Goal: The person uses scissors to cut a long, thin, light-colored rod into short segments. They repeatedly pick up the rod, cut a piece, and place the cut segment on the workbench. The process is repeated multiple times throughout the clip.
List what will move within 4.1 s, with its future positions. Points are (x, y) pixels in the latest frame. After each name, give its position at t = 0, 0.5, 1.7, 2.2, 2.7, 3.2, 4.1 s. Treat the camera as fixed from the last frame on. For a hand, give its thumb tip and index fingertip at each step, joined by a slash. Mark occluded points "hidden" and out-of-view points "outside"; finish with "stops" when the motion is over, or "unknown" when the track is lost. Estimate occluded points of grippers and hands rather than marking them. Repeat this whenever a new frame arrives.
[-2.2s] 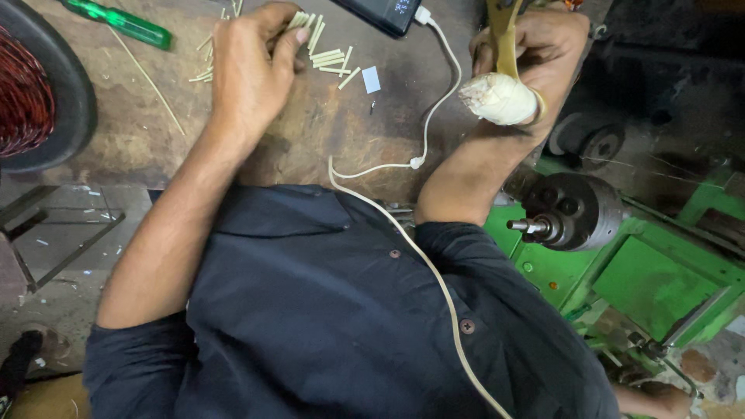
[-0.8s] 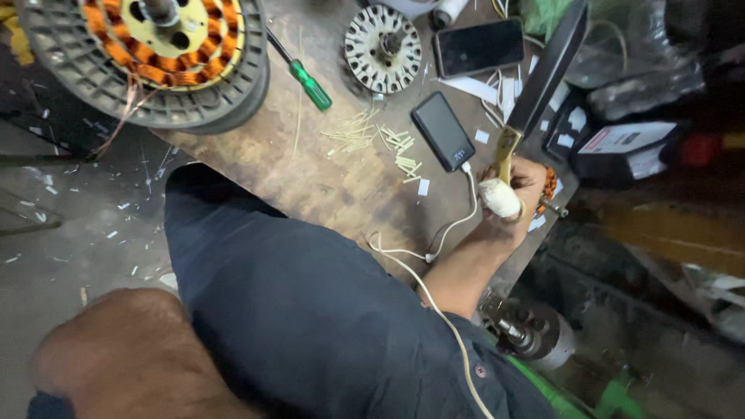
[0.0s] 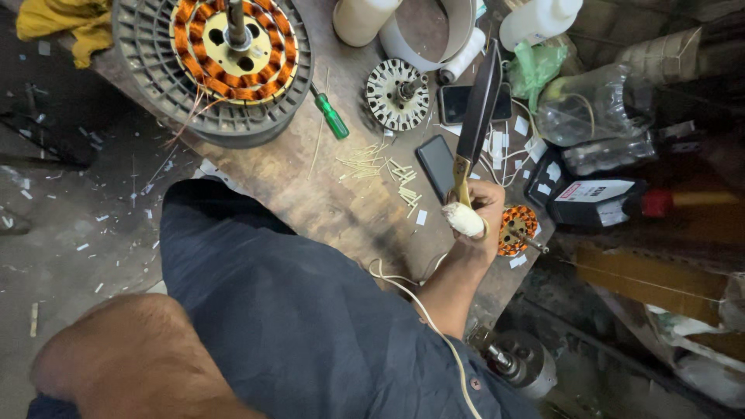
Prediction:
large brass-handled scissors: (468, 149) (396, 132) (342, 113) (329, 92) (304, 79) (318, 113) (393, 147)
long thin cream rod: hidden hidden hidden hidden hidden (414, 4) (277, 148)
left hand: (225, 323)/(214, 327) (207, 290)/(199, 297) outside outside outside (334, 217)/(362, 189) (276, 181)/(281, 177)
right hand: (449, 210)/(454, 206) (402, 189)/(402, 189) (327, 149)/(332, 139) (341, 133)/(349, 116) (303, 124)/(317, 123) (322, 148)/(323, 152) (418, 178)/(390, 193)

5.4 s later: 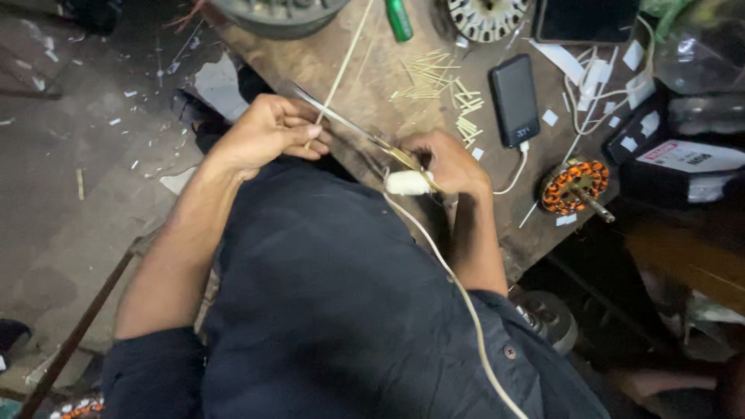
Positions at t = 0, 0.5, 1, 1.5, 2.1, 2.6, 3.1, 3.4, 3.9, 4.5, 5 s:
large brass-handled scissors: (375, 140) (388, 123) (338, 142) (312, 127) (333, 133) (409, 154) outside outside outside outside (625, 71)
long thin cream rod: (347, 58) (417, 14) (453, 45) (414, 39) (429, 65) outside outside outside outside (504, 57) (386, 8)
left hand: (317, 125)/(327, 121) (257, 150)/(268, 143) (286, 130)/(297, 117) (279, 112)/(284, 107) (284, 104)/(324, 91) (228, 98)/(254, 113) (229, 124)/(242, 116) (254, 125)/(265, 116) (248, 145)/(260, 136) (253, 137)/(262, 133) (231, 134)/(240, 124)
right hand: (397, 186)/(415, 168) (418, 172)/(428, 151) (353, 198)/(374, 163) (331, 186)/(358, 163) (364, 193)/(387, 171) (441, 198)/(439, 181) outside (726, 116)/(695, 51) (501, 3)/outside (714, 48)/(670, 57) (640, 147)/(569, 121)

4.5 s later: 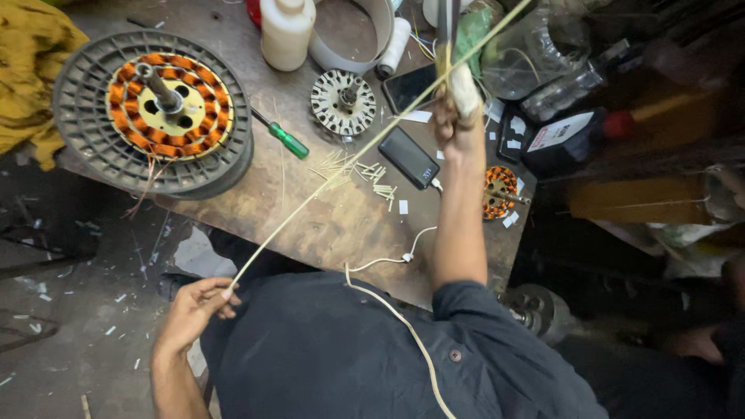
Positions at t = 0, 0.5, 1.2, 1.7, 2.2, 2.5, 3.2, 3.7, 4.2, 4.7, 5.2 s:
large brass-handled scissors: (445, 56) (421, 119) (371, 154) (287, 254) (238, 282) (233, 279) (291, 234) (261, 250) (239, 269) (241, 276) (294, 246)
long thin cream rod: (372, 143) (281, 160) (224, 180) (222, 223) (212, 235) (208, 233) (209, 221) (202, 225) (208, 231) (208, 232) (194, 218)
bunch of short cream rod segments: hidden hidden hidden hidden hidden hidden (167, 282) (199, 278) (204, 287) (206, 289) (178, 286)
left hand: (229, 293)/(236, 287) (212, 300)/(216, 290) (210, 317)/(212, 307) (217, 296)/(228, 289) (207, 307)/(221, 294) (202, 304)/(216, 292) (171, 289)/(178, 277) (193, 285)/(205, 272) (202, 297)/(211, 281) (201, 300)/(211, 284) (178, 293)/(185, 281)
right hand: (458, 82)/(444, 97) (465, 150)/(417, 160) (402, 187)/(403, 184) (327, 275)/(333, 256) (281, 297)/(287, 275) (277, 295)/(286, 275) (328, 248)/(328, 235) (299, 271)/(306, 257) (282, 289)/(284, 269) (278, 296)/(285, 276) (329, 261)/(323, 248)

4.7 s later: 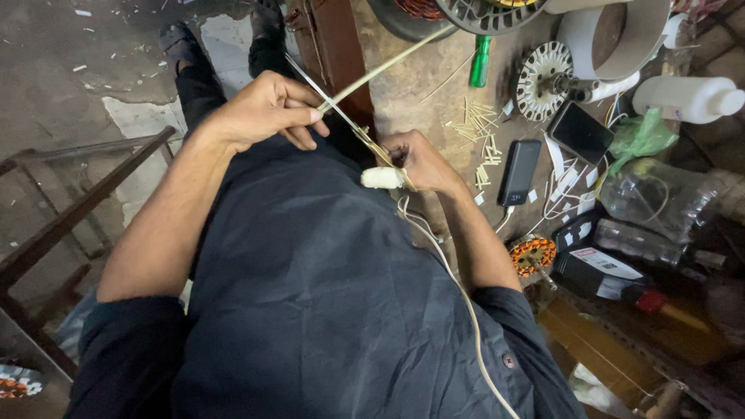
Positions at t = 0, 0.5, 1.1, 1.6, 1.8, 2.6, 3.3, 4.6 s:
large brass-handled scissors: (356, 130) (401, 154) (391, 109) (365, 101) (357, 98) (409, 103) (386, 108) (411, 100)
long thin cream rod: (382, 68) (386, 43) (376, 39) (392, 45) (389, 45) (385, 43) (390, 45) (385, 34)
bunch of short cream rod segments: (324, 107) (303, 75) (330, 71) (332, 84) (329, 86) (346, 45) (342, 71) (345, 55)
left hand: (315, 110)/(328, 107) (301, 81)/(310, 77) (327, 72)/(336, 70) (329, 88)/(339, 82) (326, 89)/(336, 84) (341, 51)/(349, 50) (335, 78)/(346, 69) (340, 63)/(350, 58)
right hand: (368, 180)/(383, 171) (414, 196)/(417, 181) (393, 157)/(407, 152) (373, 157)/(397, 139) (369, 159)/(397, 138) (409, 144)/(422, 145) (392, 153)/(402, 141) (409, 146)/(431, 142)

